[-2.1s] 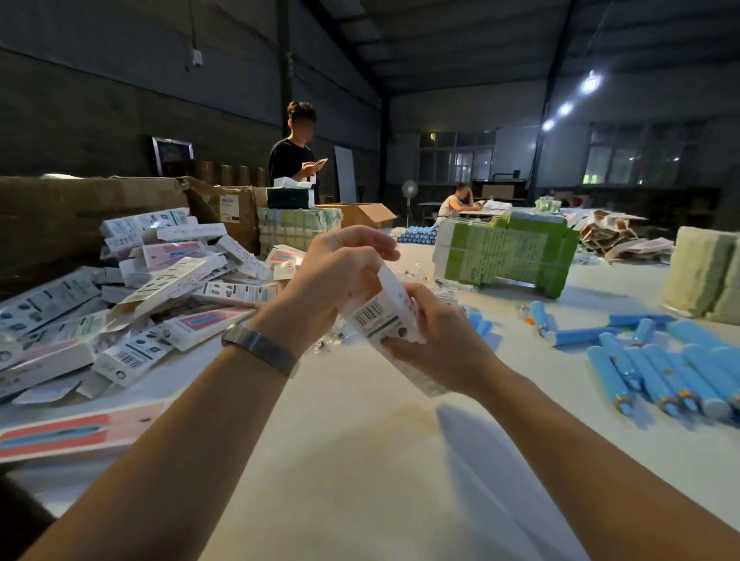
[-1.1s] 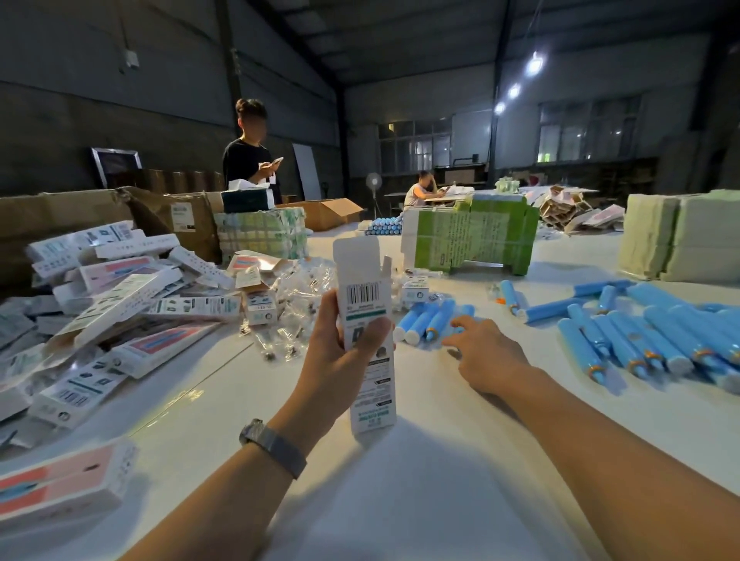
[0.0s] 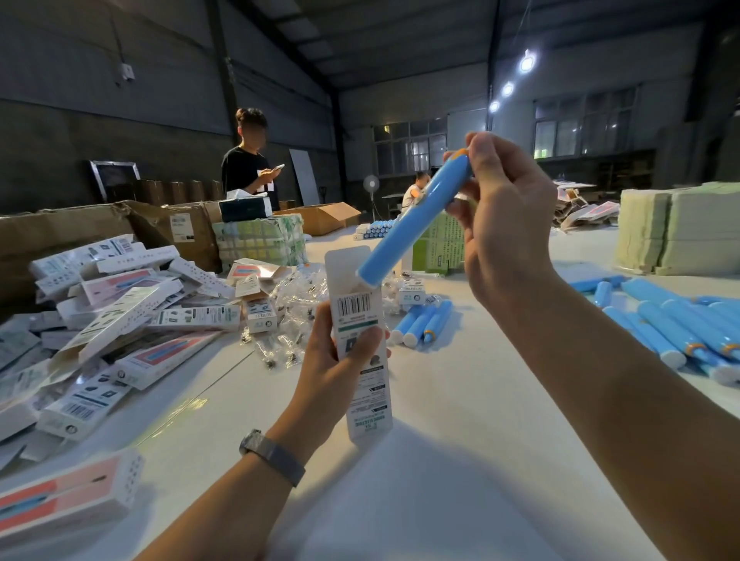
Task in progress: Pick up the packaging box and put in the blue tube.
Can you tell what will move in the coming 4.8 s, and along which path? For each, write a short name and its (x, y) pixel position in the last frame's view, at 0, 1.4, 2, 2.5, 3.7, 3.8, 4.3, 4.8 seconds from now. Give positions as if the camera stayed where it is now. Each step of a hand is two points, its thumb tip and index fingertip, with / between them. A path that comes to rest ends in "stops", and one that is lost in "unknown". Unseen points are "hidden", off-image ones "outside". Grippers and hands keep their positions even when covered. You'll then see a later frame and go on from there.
white and pink toothbrush box: (362, 356) (333, 351) (339, 345) (357, 344) (364, 355) stops
brush head in clear wrapper: hidden hidden (391, 298) (365, 248) hidden hidden hidden hidden
left hand: (378, 329)/(364, 307) (343, 311)/(329, 303) (348, 313)/(326, 307) (368, 322)/(351, 312) (377, 324)/(336, 269) (376, 324)/(346, 275) (374, 327)/(354, 293) (374, 327)/(344, 281)
right hand: (479, 140)/(461, 141) (375, 300)/(367, 289) (402, 271)/(395, 267) (368, 205)/(360, 200) (371, 282)/(371, 266) (369, 286)/(372, 264) (369, 288)/(367, 292) (364, 292)/(370, 251)

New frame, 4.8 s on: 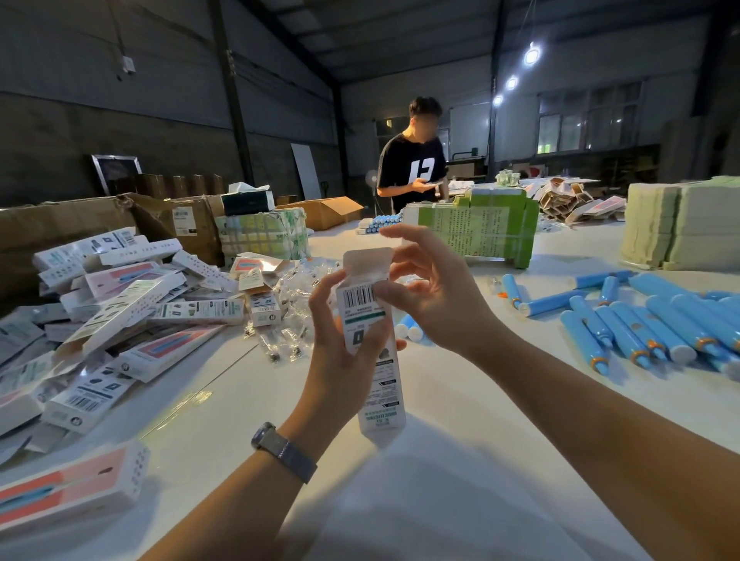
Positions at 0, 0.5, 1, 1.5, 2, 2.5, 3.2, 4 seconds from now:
left hand: (381, 320)/(351, 273) (387, 322)/(358, 275) (389, 323)/(359, 276) (391, 325)/(357, 279) stops
right hand: (372, 284)/(377, 242) (374, 278)/(364, 284) (365, 290)/(363, 285) (358, 293)/(356, 288) (362, 280)/(363, 283) (369, 271)/(368, 279) (363, 276)/(363, 276) (364, 277)/(371, 282)

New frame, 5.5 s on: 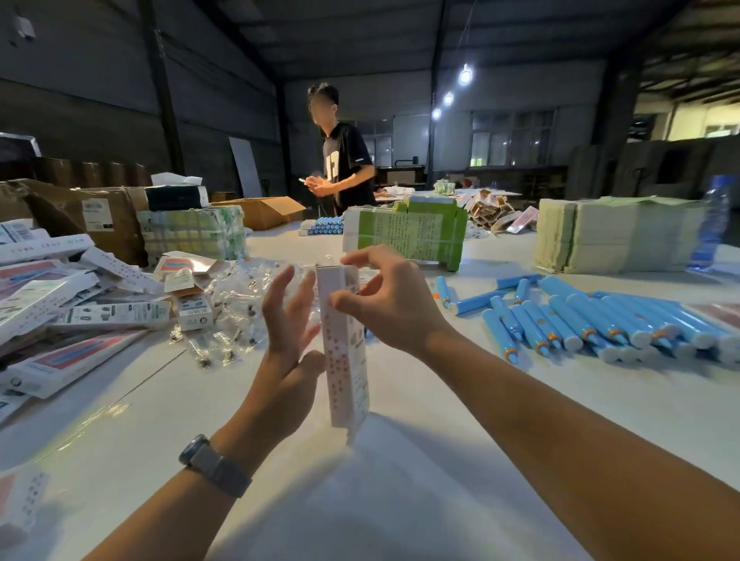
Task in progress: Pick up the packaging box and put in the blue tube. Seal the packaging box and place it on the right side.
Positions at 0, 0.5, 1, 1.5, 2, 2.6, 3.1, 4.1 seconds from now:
white and pink toothbrush box: (345, 347) (621, 437) outside hidden hidden hidden hidden hidden
white and pink toothbrush box: (16, 504) (16, 504) (16, 504) (16, 504) (16, 504) outside (148, 435) (304, 334)

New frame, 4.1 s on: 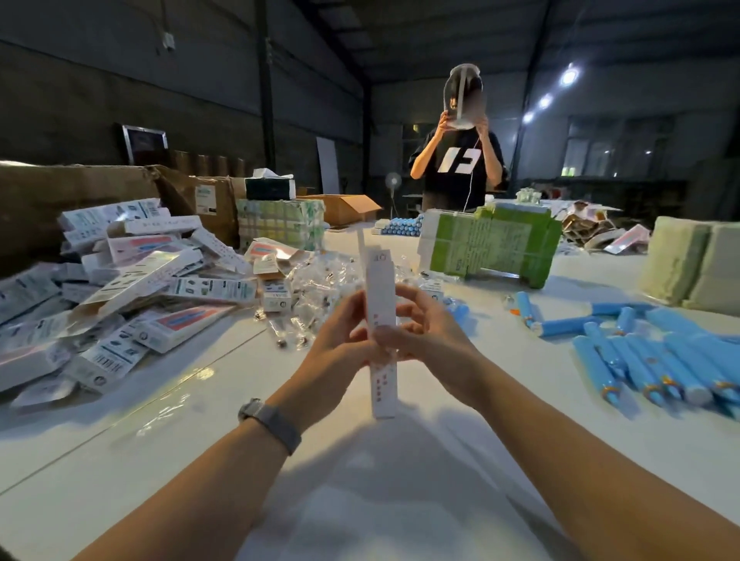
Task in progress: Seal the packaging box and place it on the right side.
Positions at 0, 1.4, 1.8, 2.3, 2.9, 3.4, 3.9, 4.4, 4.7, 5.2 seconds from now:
white and pink toothbrush box: (382, 333) (357, 342) (365, 347) (361, 339) (303, 312) (317, 307) (340, 333) (352, 322) (361, 320) (365, 337)
blue tube: (460, 315) (441, 282) (427, 216) (384, 254) hidden hidden hidden hidden hidden hidden
brush head in clear wrapper: hidden hidden hidden hidden hidden hidden (371, 300) (404, 218) (389, 254) hidden
left hand: (388, 349)/(390, 288) (371, 305)/(377, 306) (396, 318)/(393, 307) (380, 309)/(382, 302) (323, 287)/(308, 286) (336, 292)/(333, 287) (355, 299)/(350, 292) (368, 308)/(357, 288) (377, 312)/(366, 298) (382, 309)/(381, 299)
right hand: (372, 326)/(380, 291) (436, 225)/(427, 228) (474, 145)/(461, 143) (390, 226)/(398, 177) (389, 312)/(365, 296) (368, 336)/(362, 333) (381, 296)/(369, 285) (423, 207)/(448, 172) (390, 242)/(400, 206) (382, 268)/(358, 256)

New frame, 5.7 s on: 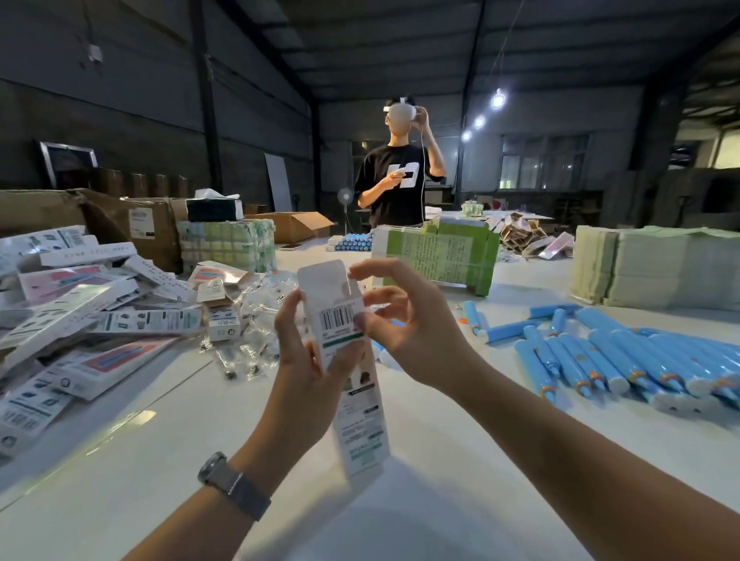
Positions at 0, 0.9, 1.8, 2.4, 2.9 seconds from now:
left hand: (356, 344)/(313, 290) (350, 341)/(343, 318) (358, 349)/(331, 303) (357, 345)/(343, 309) (366, 349)/(337, 299)
right hand: (356, 314)/(351, 271) (352, 312)/(364, 257) (344, 314)/(344, 293) (344, 307)/(347, 311) (350, 304)/(357, 314)

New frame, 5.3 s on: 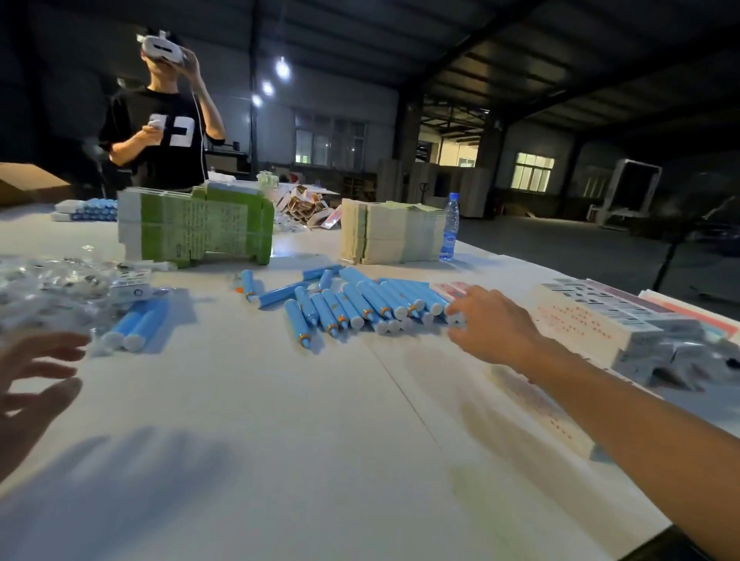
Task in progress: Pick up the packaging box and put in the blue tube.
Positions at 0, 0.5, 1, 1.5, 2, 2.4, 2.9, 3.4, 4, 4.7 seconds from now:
blue tube: (148, 324) (148, 324) (148, 324) (148, 324) (148, 324) (148, 324) (148, 324) (148, 324) (157, 311) (118, 216)

